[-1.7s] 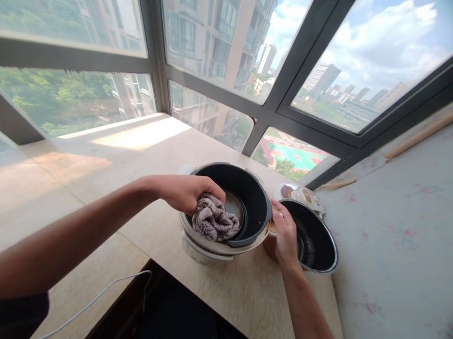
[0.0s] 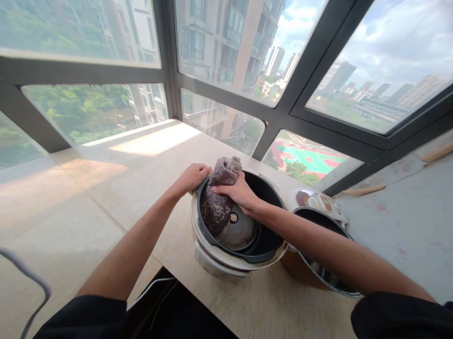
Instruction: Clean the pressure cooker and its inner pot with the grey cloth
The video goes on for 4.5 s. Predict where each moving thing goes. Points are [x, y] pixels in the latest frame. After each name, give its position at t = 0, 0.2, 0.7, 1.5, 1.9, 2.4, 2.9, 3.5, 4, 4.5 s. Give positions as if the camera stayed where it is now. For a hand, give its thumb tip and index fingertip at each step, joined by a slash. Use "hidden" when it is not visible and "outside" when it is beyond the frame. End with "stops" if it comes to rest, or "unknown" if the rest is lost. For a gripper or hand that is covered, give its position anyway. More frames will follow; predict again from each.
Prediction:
grey cloth: [214, 192] [209, 192] [198, 203] [274, 197] [222, 205] [240, 267] [263, 329] [180, 279] [168, 229] [188, 211]
pressure cooker body: [237, 223] [239, 224] [240, 226] [238, 229] [236, 233] [239, 220] [241, 237] [241, 237] [241, 237] [240, 218]
left hand: [215, 171]/[208, 179] [216, 172]/[206, 178] [214, 170]/[211, 178] [206, 159]/[210, 176] [202, 159]/[203, 174] [203, 164]/[203, 175] [182, 179]/[189, 184] [165, 314]/[177, 270] [169, 219]/[153, 213] [207, 181]/[204, 182]

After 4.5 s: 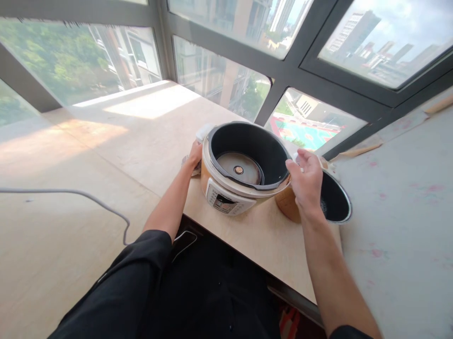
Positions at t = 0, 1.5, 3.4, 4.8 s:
grey cloth: [194, 166] [255, 217] [268, 212] [298, 179]
left hand: [211, 137]/[208, 138] [280, 218]/[289, 203] unknown

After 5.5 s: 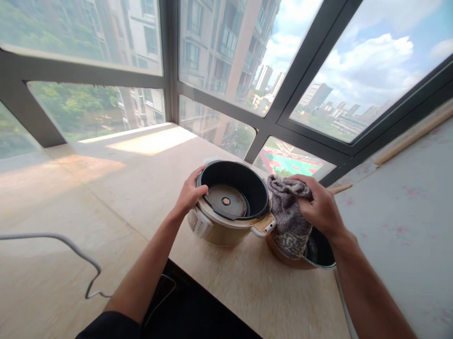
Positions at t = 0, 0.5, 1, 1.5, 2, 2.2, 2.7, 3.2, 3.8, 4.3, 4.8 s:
grey cloth: [289, 213] [243, 189] [224, 196] [232, 211] [276, 186] [312, 199] [293, 276] [257, 229] [246, 247] [250, 240] [264, 220]
left hand: [205, 188]/[205, 166] [205, 189]/[206, 167] [205, 189]/[205, 167] [206, 189]/[205, 168] [206, 188]/[206, 167] [206, 186]/[207, 165] [204, 179]/[209, 157] [205, 178]/[214, 162] [236, 211]/[192, 196] [223, 206]/[199, 185] [202, 193]/[205, 175]
right hand: [297, 199]/[284, 183] [243, 153]/[246, 149] [215, 202]/[218, 185] [241, 212]/[229, 216] [275, 185]/[271, 174] [308, 199]/[319, 183] [300, 263]/[307, 250] [267, 219]/[274, 209] [254, 238]/[266, 227] [262, 225]/[272, 217] [268, 206]/[272, 199]

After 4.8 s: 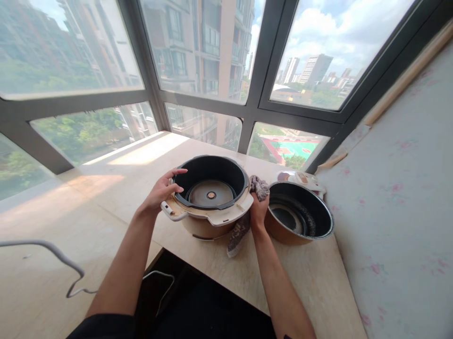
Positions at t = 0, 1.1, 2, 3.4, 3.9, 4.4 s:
grey cloth: [251, 205] [244, 228] [238, 223] [223, 185] [183, 217] [214, 196]
pressure cooker body: [210, 197] [201, 203] [193, 200] [175, 190] [156, 187] [161, 188]
left hand: [182, 188]/[185, 171] [168, 200]/[156, 198] [162, 189]/[154, 165] [139, 192]/[144, 183] [125, 163]/[131, 162] [120, 196]/[116, 195]
right hand: [253, 191]/[258, 184] [236, 226]/[254, 216] [230, 215]/[246, 207] [223, 173]/[223, 171] [180, 213]/[192, 203] [214, 173]/[213, 170]

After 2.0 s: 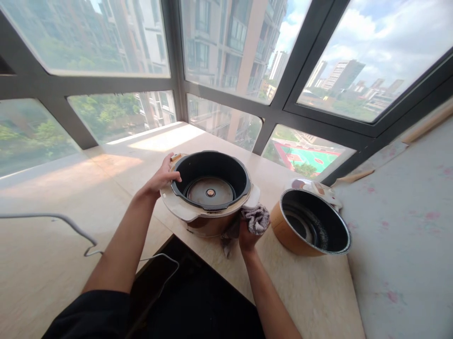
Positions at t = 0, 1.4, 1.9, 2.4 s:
grey cloth: [251, 222] [239, 183] [199, 208] [227, 192]
pressure cooker body: [210, 193] [194, 181] [177, 174] [180, 176]
left hand: [182, 178]/[175, 153] [161, 177]/[165, 169] [150, 147]/[155, 147] [144, 178]/[139, 177]
right hand: [244, 214]/[260, 208] [241, 170]/[240, 169] [197, 204]/[210, 196] [231, 169]/[230, 166]

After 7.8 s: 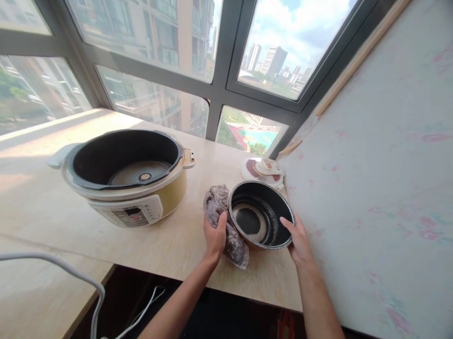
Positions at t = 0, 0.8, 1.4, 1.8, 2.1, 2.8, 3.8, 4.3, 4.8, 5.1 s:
grey cloth: [224, 223] [221, 210] [224, 235] [222, 224] [223, 208] [222, 238] [220, 224] [222, 216] [225, 231] [225, 233]
black and copper inner pot: [260, 216] [260, 219] [260, 221] [259, 217] [261, 219] [264, 228] [258, 220] stops
left hand: [223, 211]/[216, 207] [225, 195]/[226, 197] [220, 219]/[215, 214] [221, 210]/[217, 206] [227, 194]/[227, 193] [224, 230]/[216, 226] [219, 209]/[217, 205] [225, 199]/[225, 197] [221, 214]/[217, 209] [223, 216]/[218, 210]
right hand: [282, 218]/[284, 206] [274, 203]/[265, 191] [278, 222]/[284, 214] [283, 225]/[279, 207] [284, 217]/[276, 197] [275, 205]/[275, 200] [284, 229]/[278, 212] [278, 200]/[271, 196] [283, 236]/[285, 221] [285, 230]/[282, 217]

